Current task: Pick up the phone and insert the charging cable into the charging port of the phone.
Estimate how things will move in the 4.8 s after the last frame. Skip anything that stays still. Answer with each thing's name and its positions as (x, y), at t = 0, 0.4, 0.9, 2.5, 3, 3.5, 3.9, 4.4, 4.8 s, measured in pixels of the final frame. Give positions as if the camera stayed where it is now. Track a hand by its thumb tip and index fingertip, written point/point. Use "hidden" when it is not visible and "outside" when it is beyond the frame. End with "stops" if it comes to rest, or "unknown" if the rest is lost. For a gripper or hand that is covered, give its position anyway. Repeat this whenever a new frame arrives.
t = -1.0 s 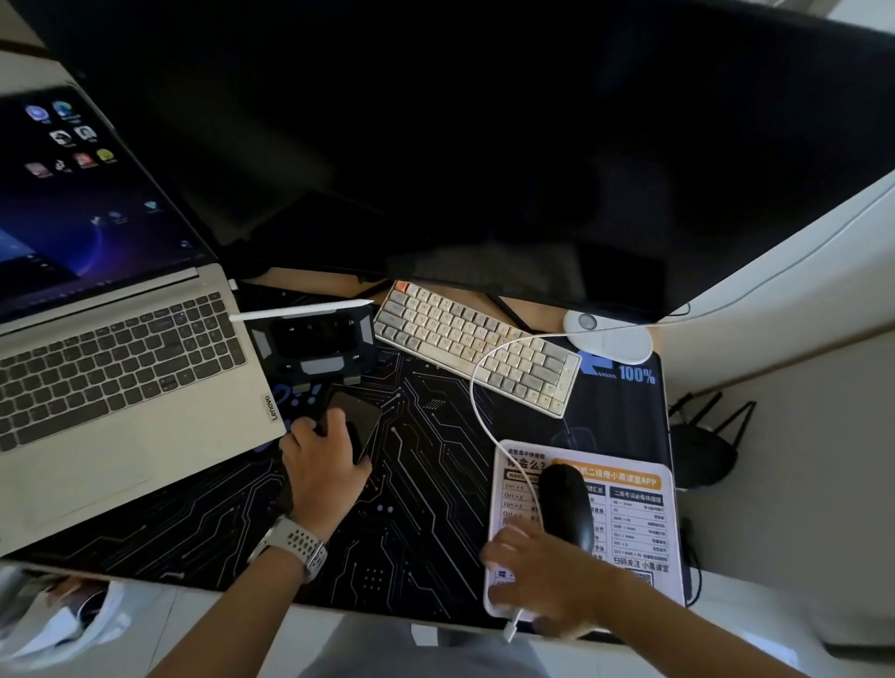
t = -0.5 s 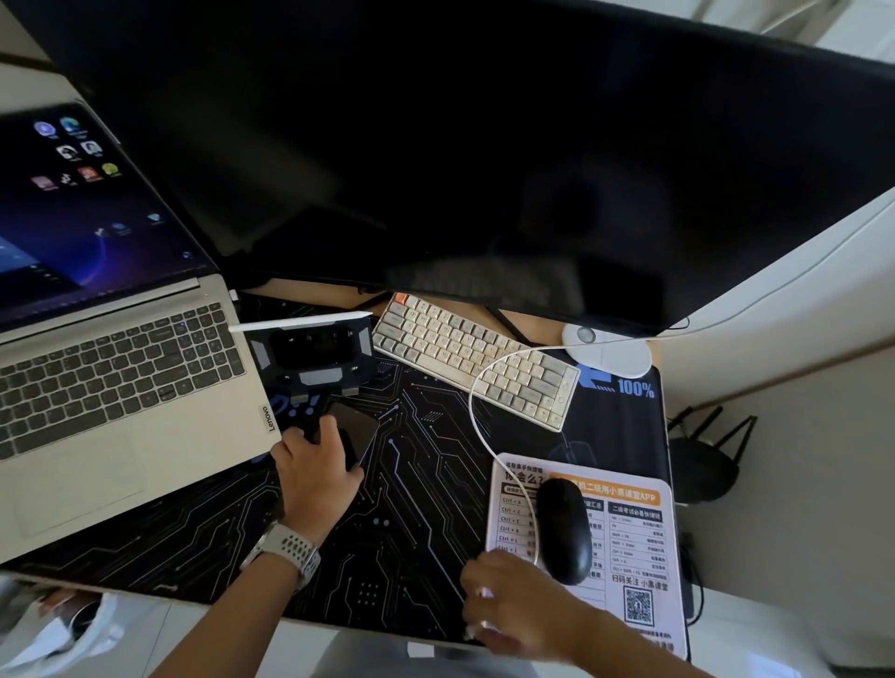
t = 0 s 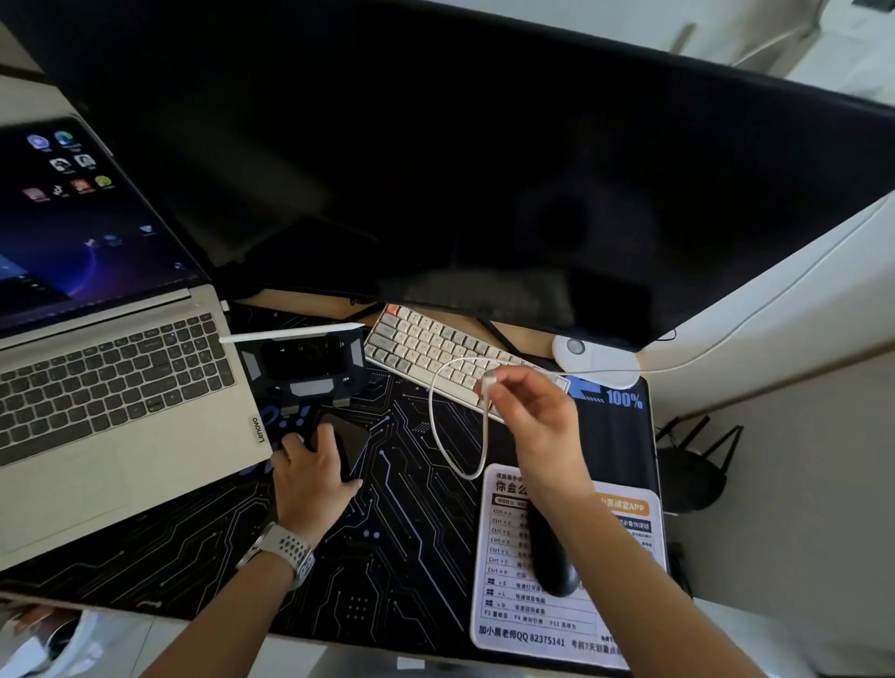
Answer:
blue smartphone: (327, 463) (327, 465) (348, 477) outside hidden hidden outside hidden hidden
left hand: (360, 488)/(324, 442) (354, 482)/(323, 433) (373, 475)/(356, 426) unknown
right hand: (483, 386)/(481, 382) (485, 378)/(482, 374) (481, 369)/(478, 362) unknown

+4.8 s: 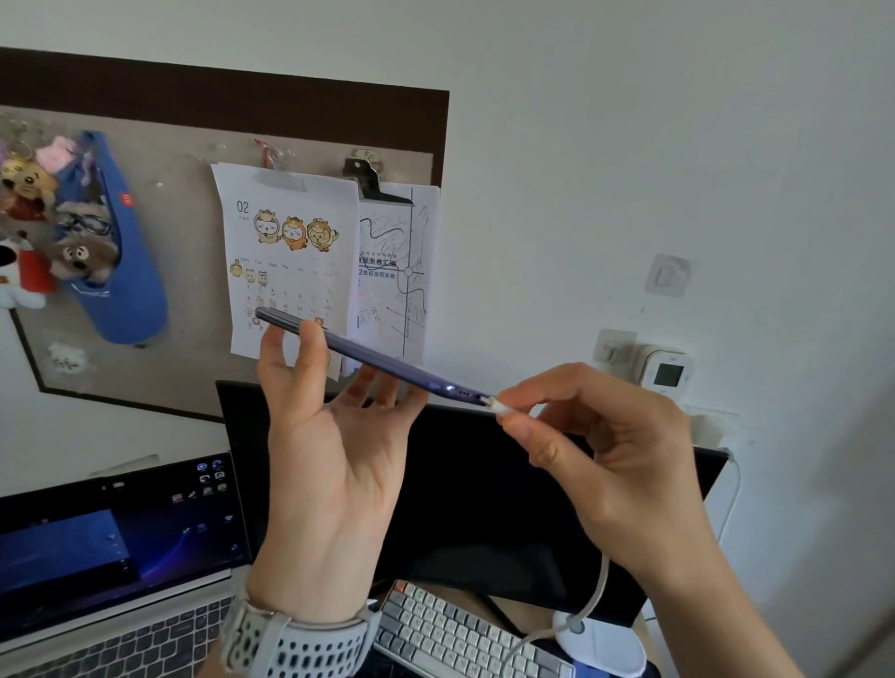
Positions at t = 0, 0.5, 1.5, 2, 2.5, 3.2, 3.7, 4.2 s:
blue smartphone: (375, 359) (374, 344) (426, 380) (436, 406) (459, 419) (497, 405) (493, 418) (424, 566)
white charging cable: (594, 598) (585, 600) (551, 602) (549, 612) (516, 630) (501, 616) (504, 625) outside
left hand: (336, 321)/(345, 303) (373, 320)/(293, 261) (429, 345)/(370, 297) (439, 372)/(395, 328) (464, 388)/(412, 327) (441, 423)/(453, 356) (442, 429)/(449, 368) (385, 580)/(396, 518)
right hand: (497, 420)/(494, 410) (489, 429)/(489, 426) (497, 457)/(497, 451) (491, 428)/(465, 423) (498, 459)/(466, 431) (524, 447)/(498, 419) (523, 448)/(525, 393) (453, 596)/(456, 535)

